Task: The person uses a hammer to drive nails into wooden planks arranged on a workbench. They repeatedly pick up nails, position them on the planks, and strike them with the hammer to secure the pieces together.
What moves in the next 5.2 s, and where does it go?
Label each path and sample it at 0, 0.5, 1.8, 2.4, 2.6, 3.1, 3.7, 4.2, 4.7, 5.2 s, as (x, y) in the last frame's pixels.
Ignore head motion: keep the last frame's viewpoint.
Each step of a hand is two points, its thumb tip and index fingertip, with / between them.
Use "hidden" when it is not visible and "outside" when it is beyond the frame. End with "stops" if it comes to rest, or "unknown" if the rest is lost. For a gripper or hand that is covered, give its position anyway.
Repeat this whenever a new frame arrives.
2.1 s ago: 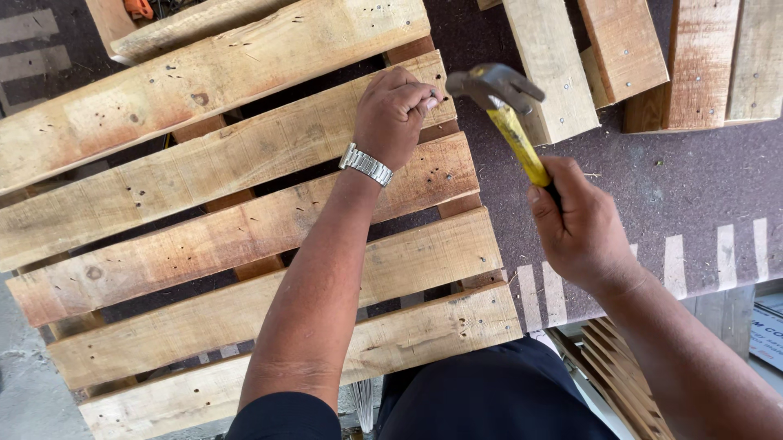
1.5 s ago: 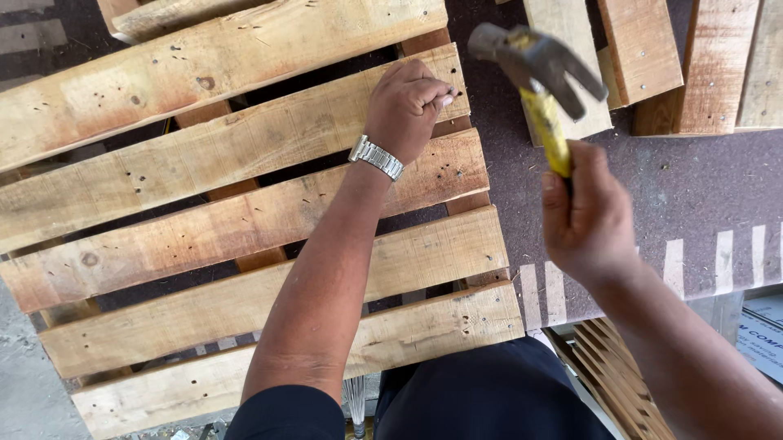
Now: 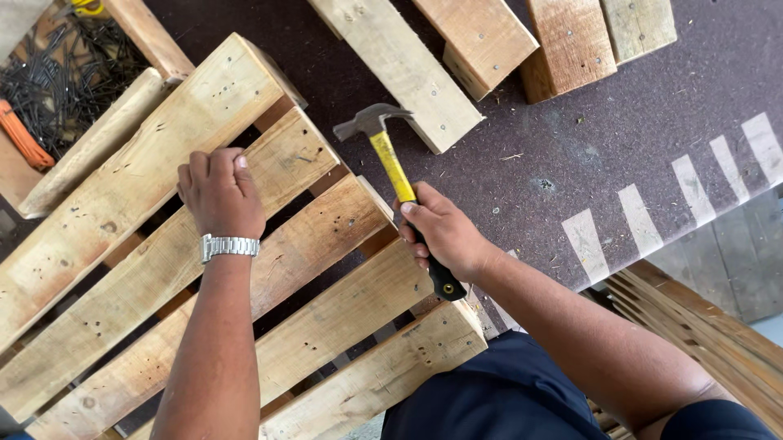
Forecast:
claw hammer with yellow and black handle: (396, 177) (387, 162) (374, 157) (371, 128) (359, 127) (365, 162) (401, 256) (375, 160) (385, 126) (510, 224)
right hand: (407, 204)/(398, 211) (397, 190)/(393, 201) (389, 185)/(381, 187) (421, 198)/(425, 189) (404, 185)/(417, 183) (413, 206)/(427, 207) (368, 187)/(382, 221) (438, 182)/(451, 180) (427, 188)/(436, 183) (529, 267)/(535, 259)

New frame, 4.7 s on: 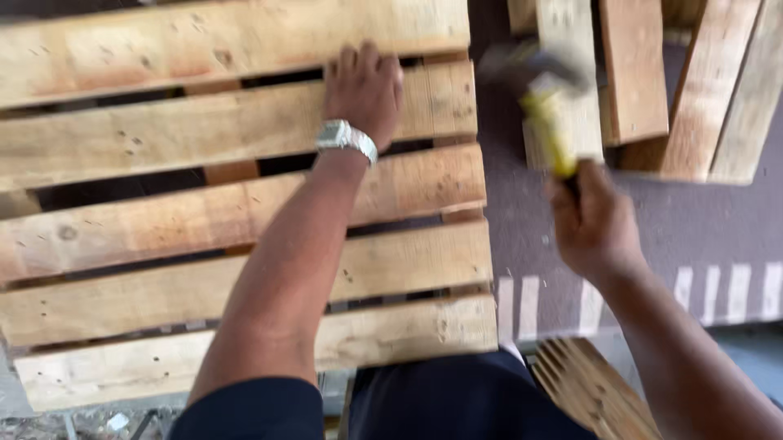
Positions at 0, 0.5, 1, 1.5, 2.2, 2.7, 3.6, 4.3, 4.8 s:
claw hammer with yellow and black handle: (548, 128) (562, 263) (552, 273) (530, 289) (248, 402) (43, 321) outside outside outside
left hand: (394, 77)/(389, 69) (405, 95)/(397, 78) (371, 230)/(366, 173) (262, 369)/(263, 354) (22, 371)/(16, 358) (153, 438)/(165, 432) outside outside outside
right hand: (551, 196)/(556, 196) (562, 302)/(564, 298) (558, 309)/(559, 301) (538, 330)/(535, 318) (275, 426)/(285, 401) (89, 358)/(92, 320) outside outside (0, 255)/(27, 228)

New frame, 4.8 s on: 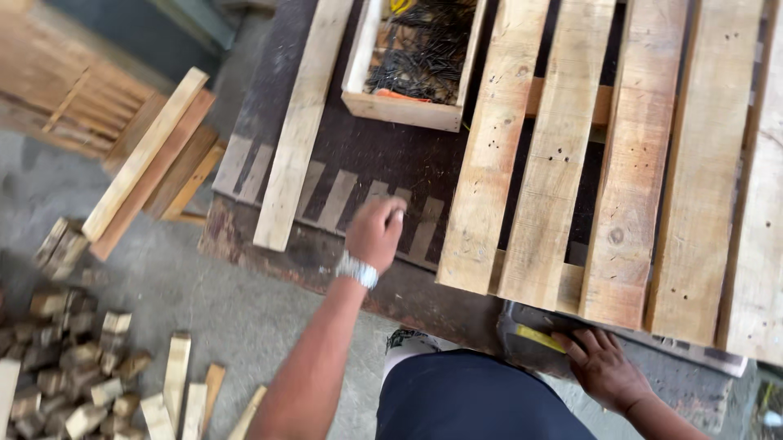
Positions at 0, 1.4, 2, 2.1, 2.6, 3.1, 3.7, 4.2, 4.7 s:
claw hammer with yellow and black handle: (543, 339) (533, 348) (533, 348) (533, 348) (533, 348) (533, 348) (534, 351) (550, 391) outside
handful of dark nails: hidden hidden (409, 60) (404, 63) (409, 58) (409, 15) (429, 130) (491, 268) (671, 306)
left hand: (398, 214)/(401, 208) (449, 81)/(453, 73) (415, 39)/(416, 43) (412, 38)/(413, 42) (412, 36)/(421, 33) outside (438, 114)/(442, 116) (505, 276)/(505, 277) (687, 321)/(685, 316)
right hand: (572, 365)/(553, 331) (550, 376)/(566, 336) (554, 377)/(565, 335) (554, 376)/(565, 335) (554, 374)/(565, 333) (554, 375)/(566, 333) (548, 372)/(562, 345) (546, 409)/(556, 400) outside

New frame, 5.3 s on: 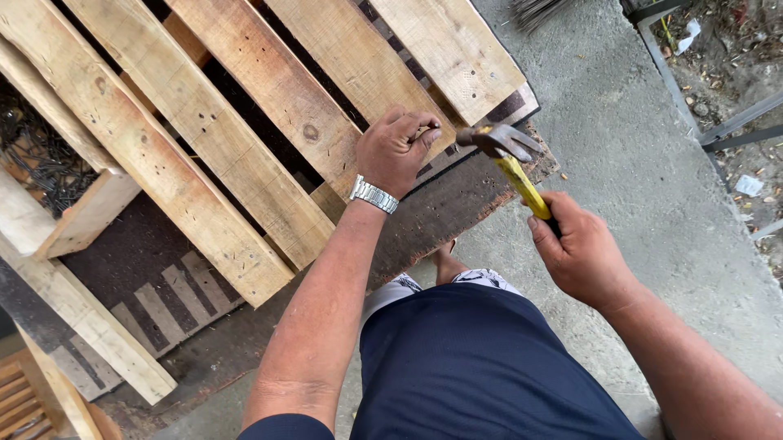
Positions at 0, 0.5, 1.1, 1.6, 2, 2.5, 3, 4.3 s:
claw hammer with yellow and black handle: (522, 185) (502, 174) (533, 186) (470, 231) (462, 206) (498, 185) (492, 184) (507, 164)
handful of dark nails: (422, 132) (425, 132) (384, 119) hidden hidden hidden hidden hidden
left hand: (437, 132)/(431, 123) (439, 134)/(434, 124) (398, 111)/(401, 93) (369, 81)/(361, 47) (369, 82)/(362, 52) (367, 82)/(363, 51) (370, 44)/(355, 46) (377, 27)/(360, 23)
right hand: (531, 222)/(535, 203) (514, 208)/(514, 183) (538, 227)/(539, 215) (493, 259)/(485, 236) (486, 237)/(481, 218) (503, 222)/(504, 201) (502, 217)/(503, 193) (522, 206)/(529, 195)

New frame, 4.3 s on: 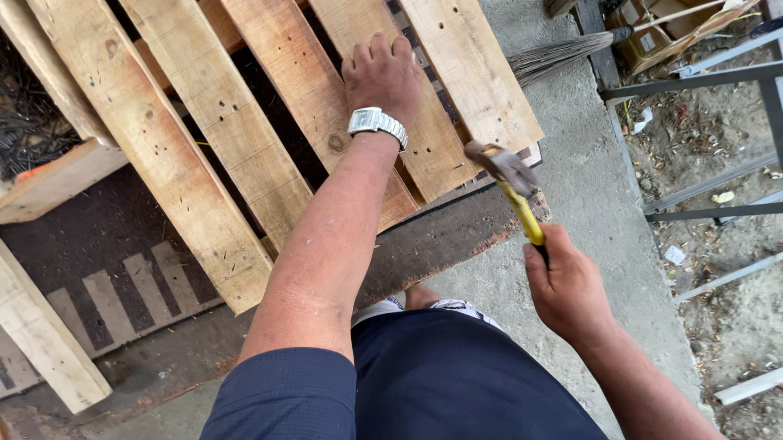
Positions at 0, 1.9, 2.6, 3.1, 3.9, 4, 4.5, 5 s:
claw hammer with yellow and black handle: (522, 210) (508, 206) (513, 269) (465, 247) (462, 249) (462, 248) (466, 257) (470, 253)
left hand: (412, 60)/(396, 53) (413, 62)/(400, 50) (398, 84)/(382, 79) (373, 246)/(335, 212) (367, 244)/(337, 218) (368, 243)/(337, 217) (363, 249)/(325, 218) (310, 276)/(276, 258)
right hand: (530, 251)/(535, 241) (535, 236)/(548, 238) (517, 301)/(520, 300) (465, 281)/(467, 287) (464, 280)/(465, 282) (466, 282)/(467, 285) (473, 283)/(479, 285) (477, 279)/(478, 280)

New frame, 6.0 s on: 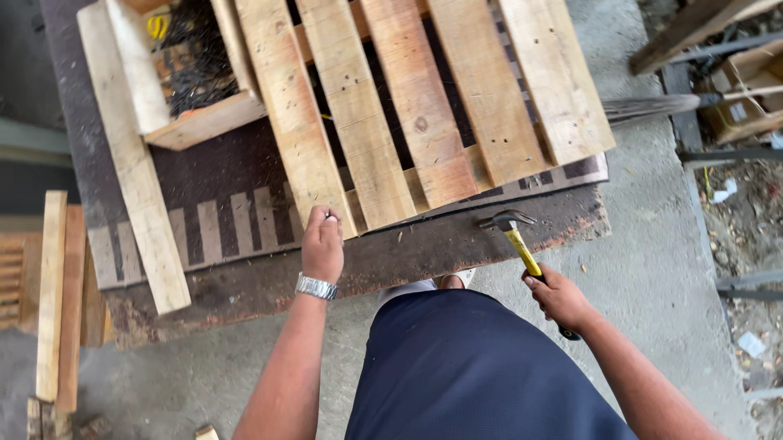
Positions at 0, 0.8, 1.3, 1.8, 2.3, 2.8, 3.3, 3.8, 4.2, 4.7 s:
claw hammer with yellow and black handle: (526, 257) (491, 275) (484, 277) (488, 257) (477, 231) (484, 251) (479, 248) (424, 266) (414, 265) (443, 261)
left hand: (336, 214)/(341, 216) (421, 186)/(431, 189) (460, 180)/(461, 177) (459, 182)/(460, 178) (460, 183)/(459, 181) (448, 163)/(468, 137) (442, 160)/(434, 138) (438, 160)/(432, 136) (438, 160)/(427, 138) (438, 156)/(435, 135)
right hand: (528, 280)/(527, 282) (477, 294)/(475, 301) (470, 297)/(469, 301) (467, 288)/(479, 281) (463, 264)/(475, 259) (462, 281)/(474, 277) (459, 282)/(469, 274) (432, 296)/(442, 275) (427, 291)/(437, 269) (444, 291)/(455, 275)

